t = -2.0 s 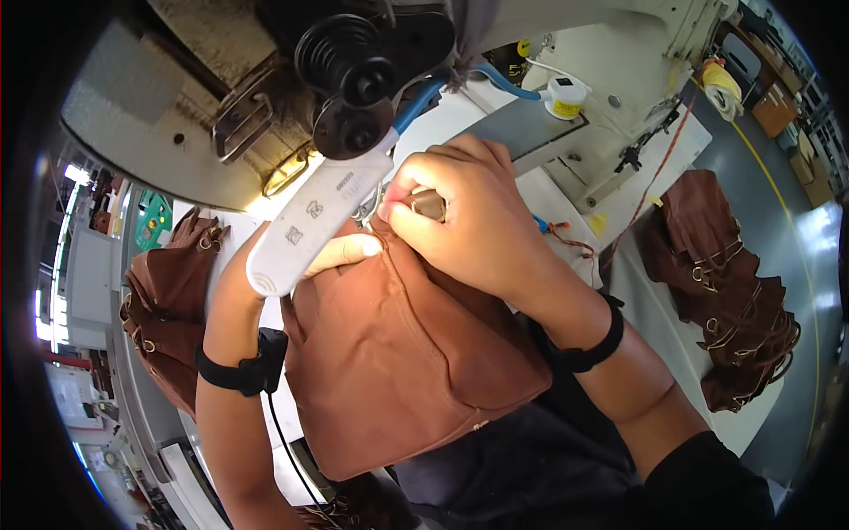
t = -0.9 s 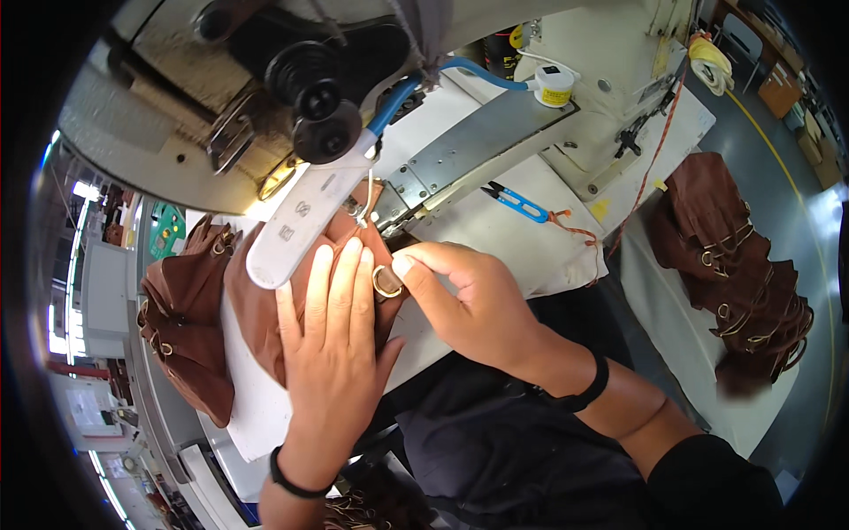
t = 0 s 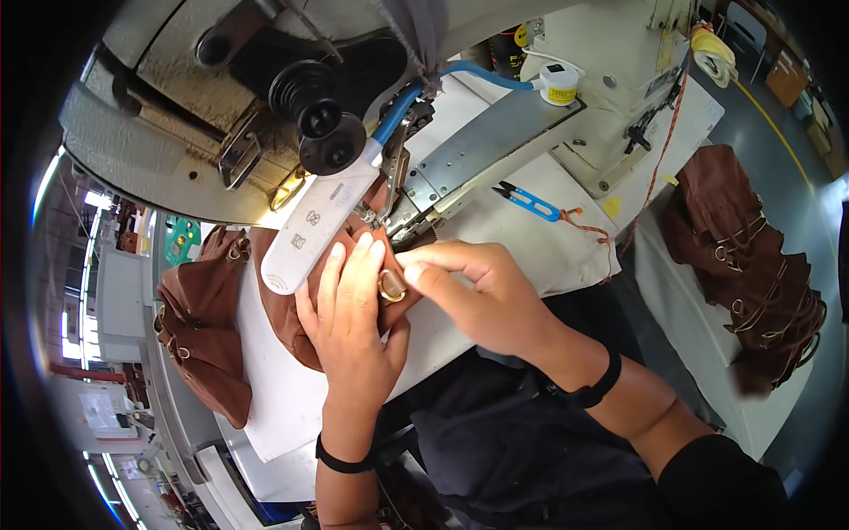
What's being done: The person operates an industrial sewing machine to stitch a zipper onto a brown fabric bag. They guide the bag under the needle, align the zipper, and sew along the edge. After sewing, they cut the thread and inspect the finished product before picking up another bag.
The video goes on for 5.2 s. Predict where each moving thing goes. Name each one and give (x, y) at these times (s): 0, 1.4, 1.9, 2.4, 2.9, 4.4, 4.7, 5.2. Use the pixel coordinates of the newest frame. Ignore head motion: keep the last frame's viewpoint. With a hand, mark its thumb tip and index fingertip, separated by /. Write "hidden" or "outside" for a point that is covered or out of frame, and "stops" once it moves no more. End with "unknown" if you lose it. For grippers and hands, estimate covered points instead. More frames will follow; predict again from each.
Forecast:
brown handbag with zipper: (332, 285) (338, 284) (330, 280) (331, 289) (345, 270) (339, 268) (346, 257) (338, 268)
left hand: (386, 316)/(374, 247) (418, 310)/(380, 254) (407, 287)/(370, 245) (391, 281)/(369, 272) (393, 281)/(377, 284) (363, 239)/(357, 236) (382, 297)/(381, 262) (404, 308)/(390, 274)
right hand: (418, 266)/(407, 279) (415, 261)/(389, 255) (417, 260)/(401, 266) (420, 288)/(423, 281) (420, 277)/(424, 282) (401, 242)/(413, 267) (427, 273)/(415, 245) (425, 279)/(402, 268)

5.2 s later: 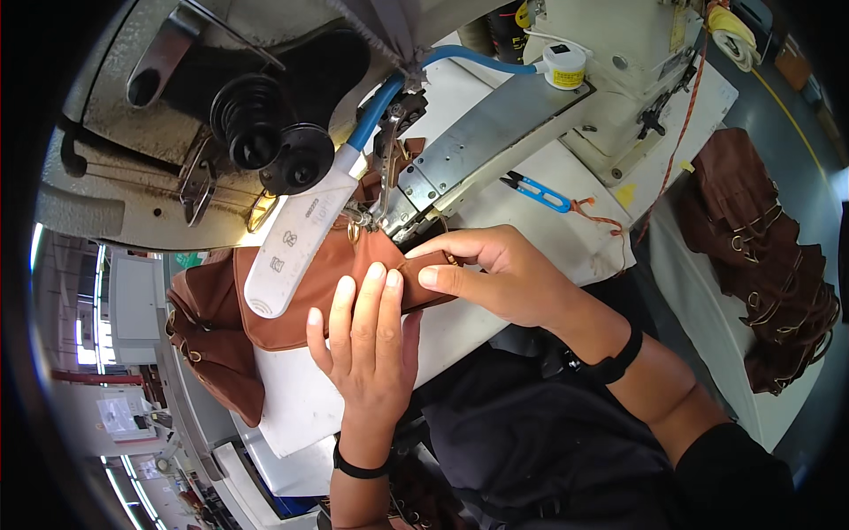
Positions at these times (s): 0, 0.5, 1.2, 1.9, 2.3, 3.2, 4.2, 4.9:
brown handbag with zipper: (338, 272) (342, 284) (338, 279) (333, 277) (302, 270) (291, 263) (286, 267) (282, 258)
left hand: (408, 308)/(392, 275) (409, 296)/(393, 258) (377, 286)/(380, 255) (377, 285)/(381, 243) (376, 282)/(382, 241) (380, 272)/(382, 239) (378, 275)/(376, 248) (378, 276)/(370, 236)
right hand: (428, 280)/(405, 268) (423, 262)/(401, 256) (407, 235)/(403, 257) (408, 223)/(441, 246) (429, 200)/(441, 192) (406, 221)/(405, 201) (405, 206)/(403, 198) (401, 197)/(401, 192)

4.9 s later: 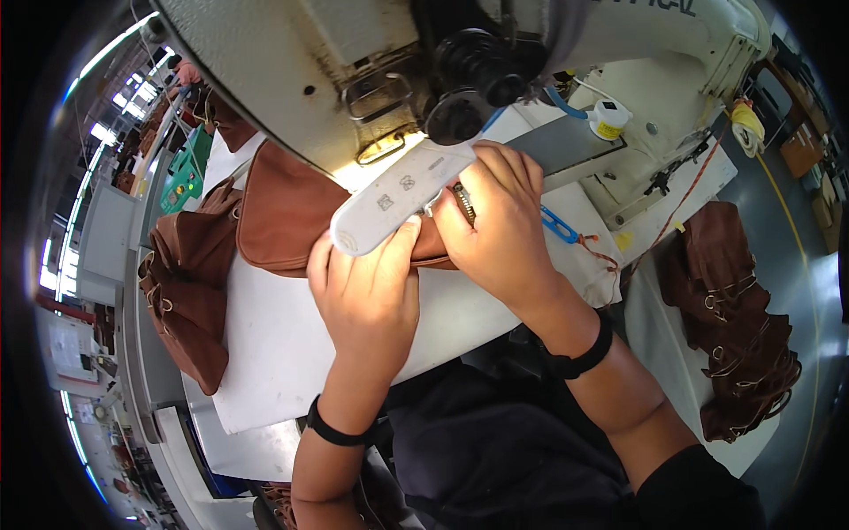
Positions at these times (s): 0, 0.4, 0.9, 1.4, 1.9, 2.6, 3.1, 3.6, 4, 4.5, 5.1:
brown handbag with zipper: (312, 219) (382, 239) (409, 236) (414, 234) (411, 239) (420, 228) (421, 231) (418, 231) (420, 238) (413, 245) (426, 248)
left hand: (398, 263)/(409, 220) (454, 290)/(408, 226) (419, 261)/(399, 209) (401, 253)/(410, 227) (408, 249)/(411, 227) (413, 261)/(411, 237) (412, 257)/(410, 231) (403, 237)/(402, 217) (403, 237)/(405, 219) (396, 232)/(397, 213) (398, 236)/(405, 223)
right hand: (447, 193)/(450, 187) (447, 202)/(451, 193) (446, 181)/(471, 176) (445, 187)/(461, 178) (430, 195)/(459, 174) (431, 244)/(419, 254) (436, 235)/(424, 247) (433, 230)/(424, 246) (463, 278)/(465, 287) (465, 285)/(465, 288) outside

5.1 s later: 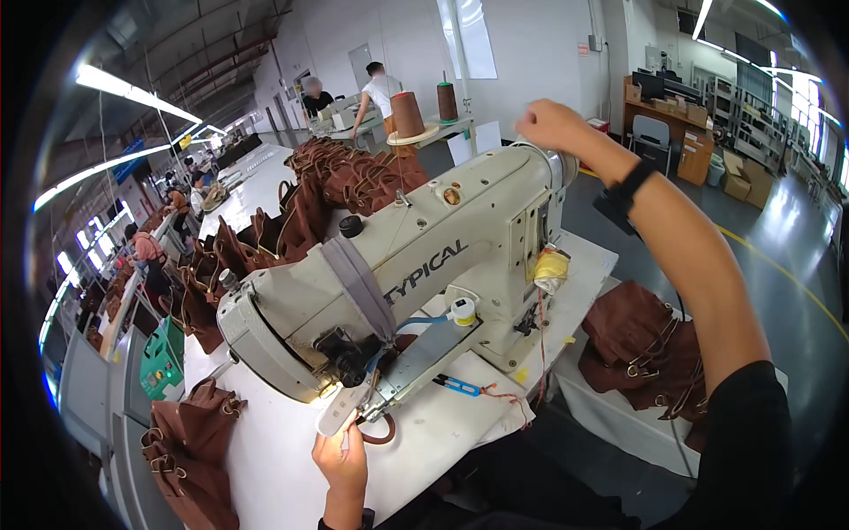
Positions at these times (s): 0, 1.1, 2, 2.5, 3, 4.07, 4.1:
brown handbag with zipper: (371, 427) (363, 436) (369, 431) (360, 424) (349, 348) (349, 426) (350, 425)
sewing machine handwheel: (562, 162) (537, 148) (572, 160) (568, 160) (515, 164) hidden hidden
left hand: (351, 423)/(353, 414) (342, 428)/(342, 417) (347, 423)/(350, 411) (331, 426)/(334, 412) (338, 411)/(332, 392) (324, 423)/(329, 396) (323, 428)/(328, 401)
right hand: (516, 129)/(528, 120) (546, 127)/(548, 127) (572, 152)/(559, 146) (568, 169)/(570, 160) (521, 123)/(531, 136) (382, 392)/(379, 395) (374, 390)/(372, 396)

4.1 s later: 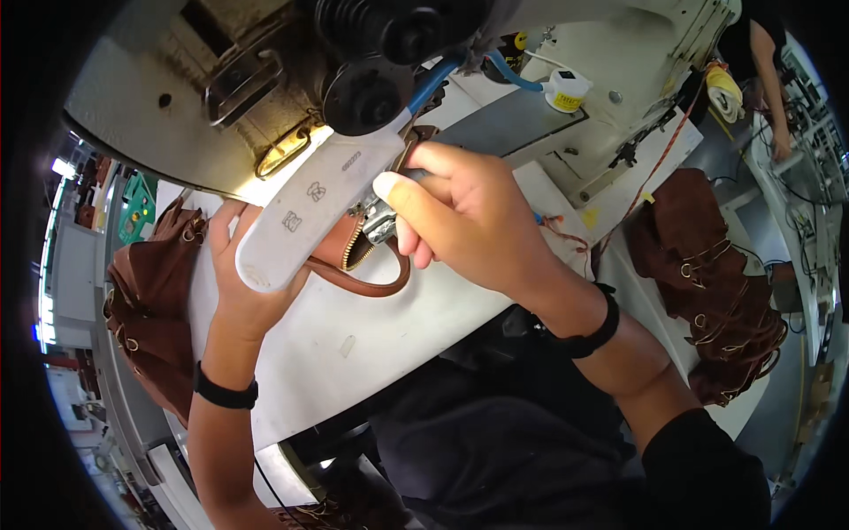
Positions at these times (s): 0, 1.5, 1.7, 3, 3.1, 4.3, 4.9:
brown handbag with zipper: (338, 245) (378, 371) (386, 364) (368, 363) stops
left hand: (298, 248)/(309, 202) (270, 259)/(279, 238) (328, 242)/(340, 226) (335, 226)/(332, 218) (329, 227)/(326, 218) (356, 245)/(362, 216) (355, 241)/(365, 211)
right hand: (393, 181)/(385, 193) (393, 247)/(373, 276) (386, 251)/(369, 267) (385, 277)/(383, 279) (383, 275)/(381, 277) (386, 267)/(382, 267) (386, 260)/(379, 255)

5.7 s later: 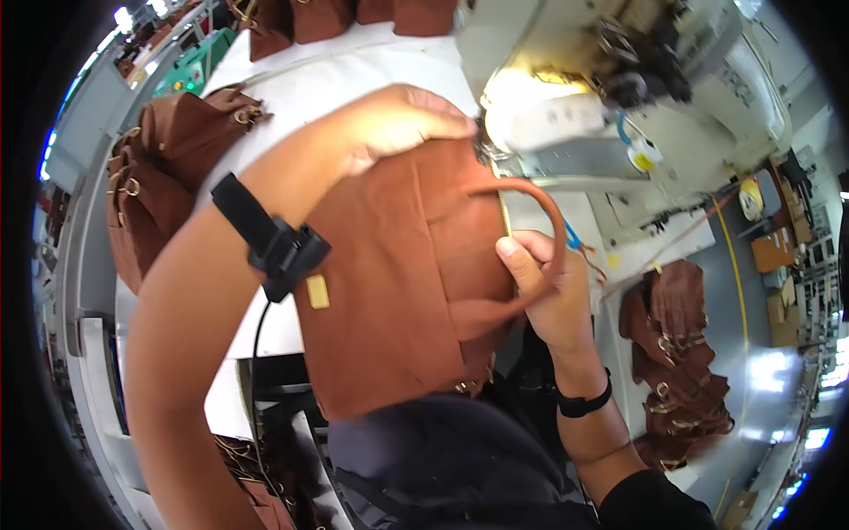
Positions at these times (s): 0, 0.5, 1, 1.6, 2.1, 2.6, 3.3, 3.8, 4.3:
brown handbag with zipper: (398, 278) (428, 302) (448, 306) (455, 297) (464, 315) (443, 269) (425, 249) (419, 224) (402, 201)
left hand: (476, 128)/(473, 133) (417, 207)/(416, 170) (464, 369)/(475, 350) (469, 379)/(487, 359) (381, 312)/(400, 234) (516, 390)/(479, 307) (517, 371)/(480, 293) (511, 313)/(480, 238) (484, 259)/(473, 192)
right hand: (504, 247)/(495, 250) (508, 336)/(504, 340) (509, 332)/(496, 353) (498, 350)/(490, 376) (503, 350)/(497, 381) (500, 354)/(501, 390) (508, 343)/(503, 376) (500, 284)/(496, 323) (487, 231)/(486, 264)

